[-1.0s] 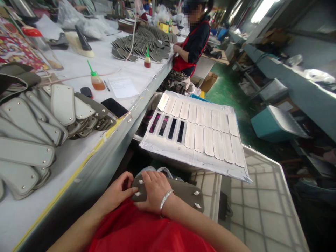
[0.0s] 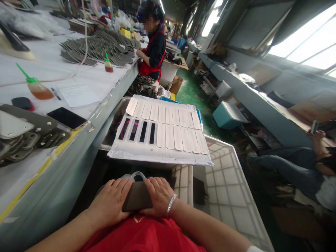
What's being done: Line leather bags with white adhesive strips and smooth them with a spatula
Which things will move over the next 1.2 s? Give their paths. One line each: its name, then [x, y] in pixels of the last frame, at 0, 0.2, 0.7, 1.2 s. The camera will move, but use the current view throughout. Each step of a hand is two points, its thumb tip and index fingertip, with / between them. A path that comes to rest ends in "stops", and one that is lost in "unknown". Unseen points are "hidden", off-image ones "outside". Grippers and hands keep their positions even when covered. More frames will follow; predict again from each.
grey-brown leather bag: [136, 196] [136, 200] [133, 203] [136, 199]
left hand: [131, 208]/[133, 185] [131, 211]/[132, 186] [134, 215]/[134, 186] [125, 183]/[131, 178]
right hand: [138, 217]/[143, 182] [140, 220]/[144, 183] [133, 196]/[143, 189] [132, 183]/[135, 171]

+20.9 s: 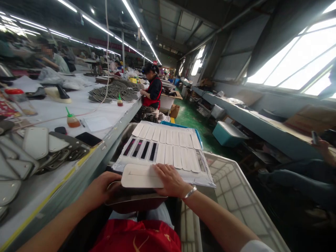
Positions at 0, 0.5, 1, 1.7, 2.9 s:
grey-brown leather bag: [135, 199] [130, 198] [128, 197] [136, 198] [135, 193]
white adhesive strip: [144, 176] [130, 190] [128, 192] [136, 192] [135, 189]
left hand: [118, 181]/[120, 177] [113, 184]/[113, 179] [115, 186]/[113, 176] [138, 214]/[142, 194] [146, 201]/[159, 186]
right hand: [156, 191]/[153, 166] [145, 198]/[137, 179] [143, 203]/[134, 182] [166, 182]/[162, 181] [169, 186]/[165, 187]

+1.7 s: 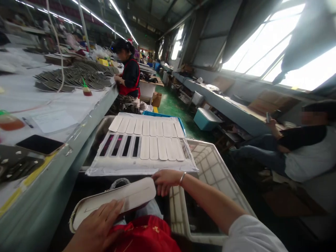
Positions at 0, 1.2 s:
left hand: [119, 228]/[123, 204] [128, 210]/[142, 189]
right hand: [150, 183]/[147, 181] [154, 186]/[150, 188]

